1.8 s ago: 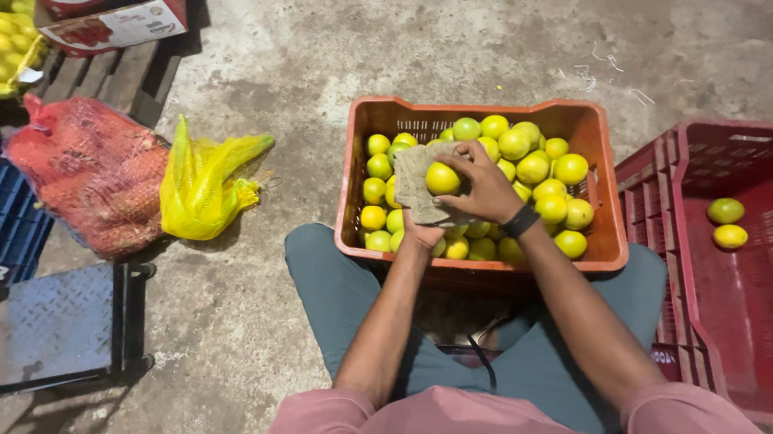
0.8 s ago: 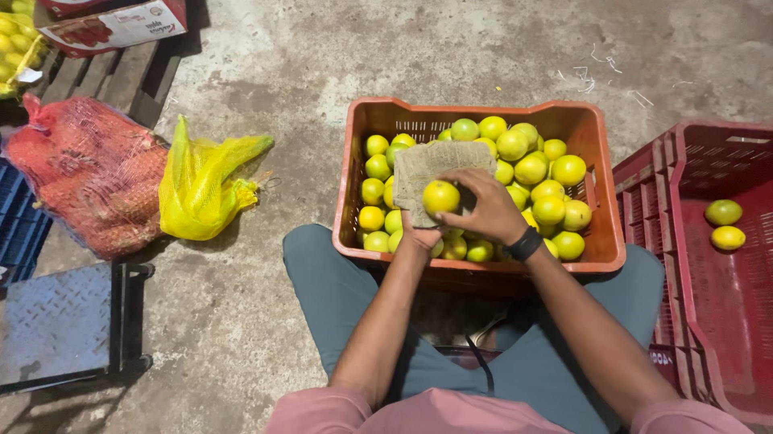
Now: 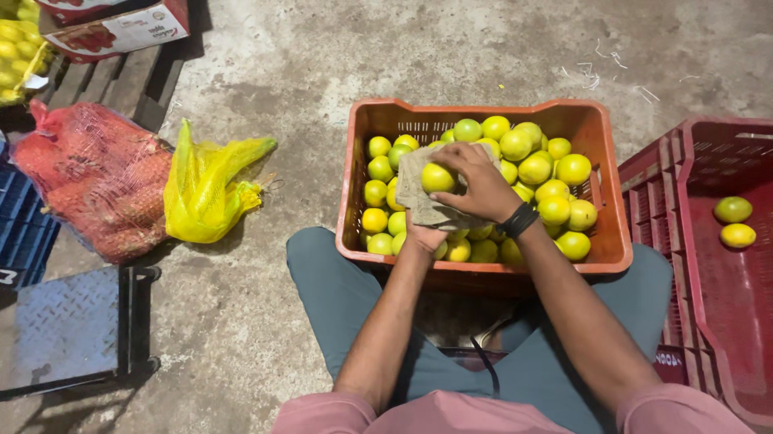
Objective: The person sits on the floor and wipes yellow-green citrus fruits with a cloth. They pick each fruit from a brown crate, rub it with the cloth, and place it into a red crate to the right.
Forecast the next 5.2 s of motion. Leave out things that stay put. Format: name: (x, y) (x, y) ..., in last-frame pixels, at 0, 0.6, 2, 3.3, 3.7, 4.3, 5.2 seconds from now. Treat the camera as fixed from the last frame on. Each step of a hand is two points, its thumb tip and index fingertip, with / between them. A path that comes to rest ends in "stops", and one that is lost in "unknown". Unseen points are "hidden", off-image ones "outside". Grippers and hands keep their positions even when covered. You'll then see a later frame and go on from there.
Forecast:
yellow-green citrus fruit: (438, 177) (447, 174) (455, 171) hidden hidden (695, 204) (695, 204)
yellow citrus fruit: (554, 210) (554, 210) (554, 210) (554, 210) (554, 210) (536, 210) (439, 180)
left hand: (413, 181)/(441, 167) (414, 180)/(440, 166) (416, 179)/(443, 166) (389, 187)/(418, 167) (386, 191)/(414, 170) (394, 185)/(426, 167) (404, 184)/(432, 170)
right hand: (437, 196)/(431, 157) (441, 197)/(440, 157) (447, 198)/(455, 157) unknown

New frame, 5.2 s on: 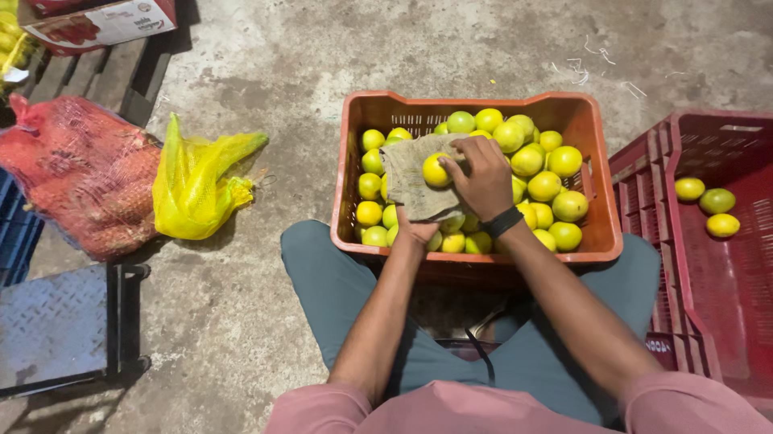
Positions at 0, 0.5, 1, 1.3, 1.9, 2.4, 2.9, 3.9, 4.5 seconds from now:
yellow citrus fruit: (438, 170) (441, 181) (425, 161) (425, 191) (424, 195) (425, 197) (431, 175) (425, 188) (429, 190)
right hand: (437, 168)/(449, 152) (441, 192)/(440, 163) (420, 174)/(424, 150) (429, 185)/(427, 177) (422, 202)/(429, 178) (420, 202)/(424, 176) (426, 186)/(433, 156) (428, 200)/(425, 167) (424, 195)/(424, 168)

